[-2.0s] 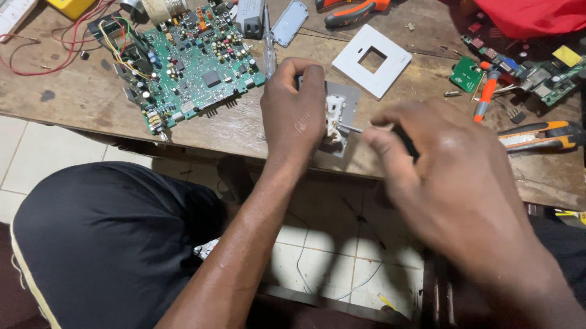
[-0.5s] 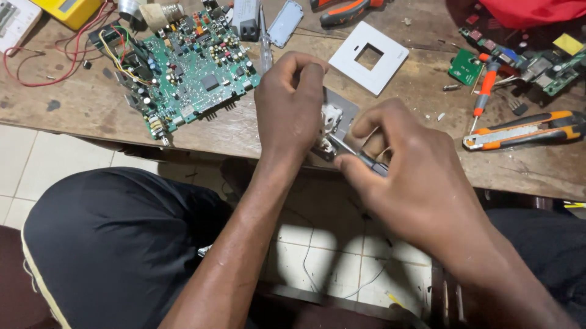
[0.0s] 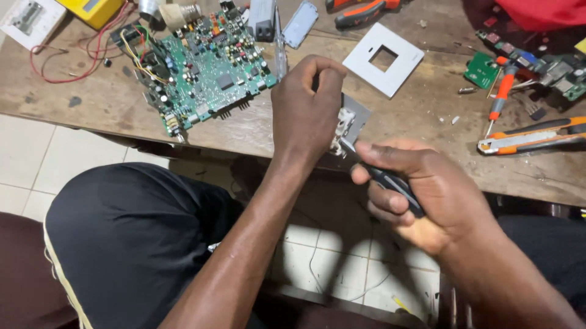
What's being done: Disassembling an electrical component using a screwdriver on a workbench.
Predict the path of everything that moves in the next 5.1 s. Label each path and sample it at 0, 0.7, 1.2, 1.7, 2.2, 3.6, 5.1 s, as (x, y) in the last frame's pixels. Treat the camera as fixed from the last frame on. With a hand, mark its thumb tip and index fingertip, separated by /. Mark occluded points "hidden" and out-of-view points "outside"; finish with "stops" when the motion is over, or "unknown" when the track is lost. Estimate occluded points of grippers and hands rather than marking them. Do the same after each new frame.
black-handled screwdriver: (375, 174) (357, 157) (384, 155) (384, 151) (383, 151) (395, 131) (412, 118)
white switch module on grey metal plate: (345, 126) (346, 129) (351, 128) (340, 123) (342, 122) (349, 130) (364, 122)
left hand: (330, 71)/(346, 76) (331, 71)/(345, 75) (339, 70)/(345, 78) (332, 70)/(337, 72) (328, 73)/(337, 63) (352, 73)/(356, 72) (338, 61)/(348, 92)
right hand: (358, 152)/(365, 159) (355, 156)/(352, 157) (365, 158)/(370, 144) (378, 162)/(376, 139) (382, 163)/(376, 144) (362, 147)/(369, 142) (395, 127)/(390, 119)

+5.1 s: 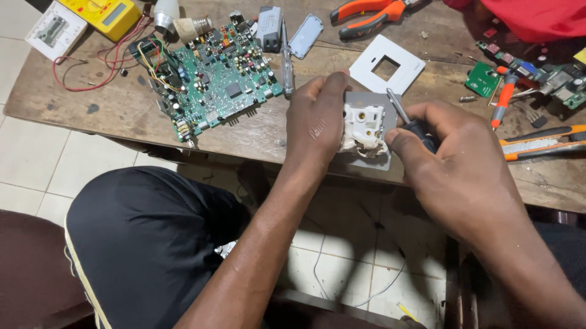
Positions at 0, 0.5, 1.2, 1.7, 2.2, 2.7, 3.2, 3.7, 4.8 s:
black-handled screwdriver: (411, 126) (408, 132) (393, 139) (372, 160) (385, 149) (391, 143) (389, 142) (391, 139) (460, 122)
white switch module on grey metal plate: (365, 130) (364, 136) (339, 131) (332, 134) (344, 127) (351, 128) (352, 127) (354, 130) (395, 96)
left hand: (340, 73)/(350, 101) (338, 75)/(341, 108) (344, 62)/(365, 92) (333, 70)/(349, 85) (341, 69)/(346, 92) (344, 78)/(344, 95) (345, 81)/(343, 99) (346, 80)/(350, 92) (396, 68)/(383, 86)
right hand: (395, 135)/(391, 127) (390, 140)/(390, 134) (344, 159)/(358, 122) (343, 168)/(345, 132) (368, 161)/(358, 130) (373, 162)/(373, 123) (375, 161)/(367, 131) (368, 164)/(369, 127) (432, 103)/(440, 94)

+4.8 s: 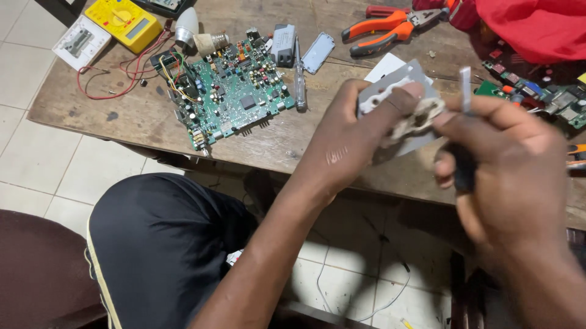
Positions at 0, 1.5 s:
black-handled screwdriver: (465, 137) (452, 126)
white switch module on grey metal plate: (403, 111) (398, 138)
left hand: (405, 86)/(391, 102) (149, 27)/(126, 22)
right hand: (438, 118)/(446, 110) (437, 133)/(435, 114)

